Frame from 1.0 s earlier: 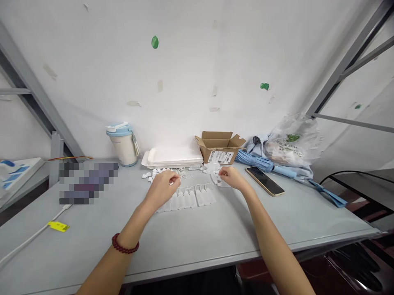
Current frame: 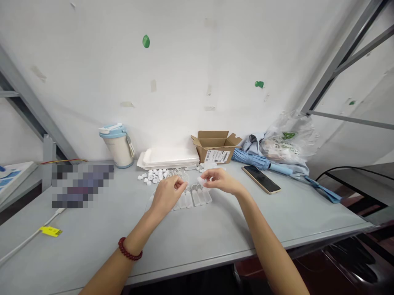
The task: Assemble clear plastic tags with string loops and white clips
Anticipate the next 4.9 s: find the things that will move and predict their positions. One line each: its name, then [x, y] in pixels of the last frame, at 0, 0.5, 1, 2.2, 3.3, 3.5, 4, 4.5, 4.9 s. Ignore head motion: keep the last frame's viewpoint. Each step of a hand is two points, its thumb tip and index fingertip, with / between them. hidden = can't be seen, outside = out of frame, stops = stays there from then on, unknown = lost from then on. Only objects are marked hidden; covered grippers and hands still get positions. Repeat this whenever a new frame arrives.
clear plastic tag: [201, 181] [190, 186] [187, 185] [191, 186] [163, 233] [160, 236] [155, 239] [149, 239] [146, 237]
left hand: [186, 183]/[184, 188] [184, 183]/[185, 187] [183, 181]/[185, 183] [194, 190]/[197, 178] [164, 243]/[166, 224] [161, 245]/[162, 224] [155, 246]/[161, 228] [148, 246]/[155, 229] [146, 243]/[153, 226]
right hand: [204, 185]/[201, 182] [192, 189]/[190, 184] [189, 186]/[185, 182] [192, 179]/[191, 176] [163, 249]/[161, 229] [164, 251]/[161, 232] [163, 259]/[157, 235] [161, 265]/[152, 239] [161, 265]/[151, 241]

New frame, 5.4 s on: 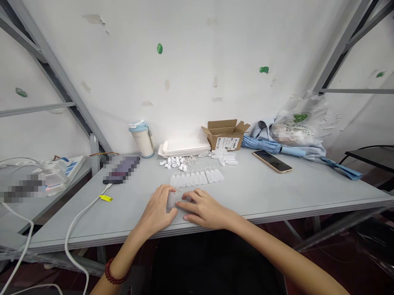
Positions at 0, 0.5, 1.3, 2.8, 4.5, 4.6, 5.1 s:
right hand: [184, 219]/[176, 205] [185, 218]/[176, 205] [185, 218]/[176, 206] [184, 217]/[176, 204] [202, 153]/[202, 160] [201, 154]/[202, 161] [201, 156]/[203, 162]

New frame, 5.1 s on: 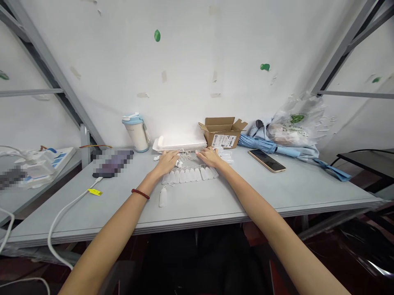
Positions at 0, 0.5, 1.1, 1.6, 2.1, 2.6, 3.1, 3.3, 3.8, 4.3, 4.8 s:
clear plastic tag: hidden [205, 150] [205, 171] [196, 173] [193, 174] [191, 176] [190, 182] [191, 183] [192, 181] [187, 188] [173, 198]
left hand: [178, 155]/[182, 152] [175, 157]/[178, 157] [182, 170]/[184, 171] [185, 172]/[187, 173] [187, 172]/[186, 172] [189, 176]/[188, 179] [190, 179]/[188, 183] [189, 178]/[189, 181] [193, 186]/[196, 176] [183, 193]/[190, 185] [168, 208]/[173, 194]
right hand: [196, 152]/[199, 159] [204, 150]/[203, 148] [202, 173]/[201, 170] [198, 176]/[194, 172] [195, 179]/[190, 167] [191, 183]/[187, 171] [189, 186]/[187, 182] [189, 182]/[188, 178] [190, 177]/[190, 176] [185, 184]/[184, 183] [176, 207]/[172, 199]

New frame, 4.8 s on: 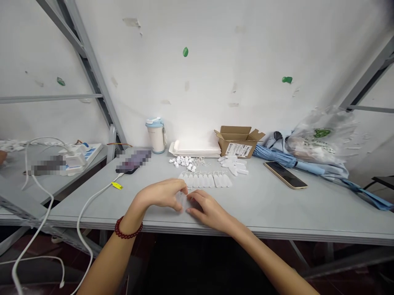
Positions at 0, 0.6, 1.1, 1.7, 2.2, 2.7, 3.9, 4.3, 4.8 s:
left hand: [182, 210]/[186, 197] [186, 209]/[188, 196] [182, 209]/[182, 193] [176, 213]/[177, 195] [178, 211]/[177, 193] [179, 209]/[179, 191] [186, 164]/[192, 165] [186, 160]/[193, 159] [189, 161]/[196, 156]
right hand: [188, 210]/[186, 202] [191, 207]/[187, 200] [190, 207]/[187, 201] [187, 215]/[187, 204] [187, 208]/[188, 206] [188, 207]/[187, 206] [231, 162]/[231, 159] [229, 167]/[229, 163] [229, 169]/[229, 163]

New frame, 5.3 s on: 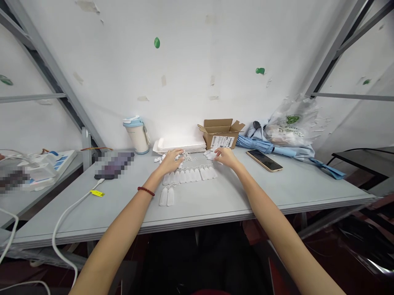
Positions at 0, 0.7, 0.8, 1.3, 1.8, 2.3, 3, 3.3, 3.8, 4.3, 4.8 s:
clear plastic tag: hidden [213, 153] [212, 153] [212, 153] [212, 152] [210, 149] [194, 155] [193, 156] [193, 156] [193, 157] [193, 160]
left hand: [183, 157]/[185, 152] [181, 157]/[184, 154] [181, 157]/[183, 155] [180, 155]/[180, 154] [180, 155]/[179, 155] [182, 151]/[181, 152] [187, 152]/[184, 152] [188, 152]/[185, 153] [188, 152]/[188, 155] [191, 156]/[189, 157] [192, 159]/[191, 161]
right hand: [215, 159]/[214, 154] [214, 154]/[213, 151] [214, 154]/[213, 152] [213, 154]/[213, 151] [213, 154]/[213, 151] [213, 148]/[214, 145] [197, 159]/[201, 155] [197, 160]/[200, 156] [196, 159]/[201, 157] [196, 160]/[201, 158] [194, 163]/[195, 154]

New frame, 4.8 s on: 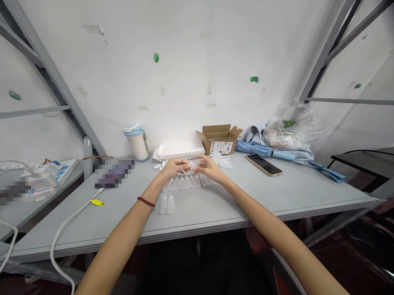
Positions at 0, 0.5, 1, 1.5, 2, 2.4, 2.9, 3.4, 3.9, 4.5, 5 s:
clear plastic tag: [193, 166] [194, 168] [196, 179] [196, 176] [196, 181] [185, 198] [181, 203] [180, 204] [180, 203] [177, 204] [177, 204]
left hand: [192, 165]/[190, 167] [196, 168]/[191, 173] [196, 179]/[195, 184] [197, 186]/[196, 170] [196, 193]/[194, 176] [187, 208]/[188, 197] [180, 216]/[180, 197] [180, 214]/[178, 201] [179, 214]/[177, 198] [175, 163]/[178, 165] [172, 167]/[181, 164]
right hand: [193, 169]/[194, 160] [194, 170]/[194, 167] [196, 182]/[195, 176] [197, 181]/[197, 175] [193, 184]/[194, 179] [188, 189]/[190, 194] [187, 199]/[184, 200] [184, 212]/[181, 202] [181, 212]/[182, 204] [199, 165]/[198, 166] [218, 160]/[214, 159]

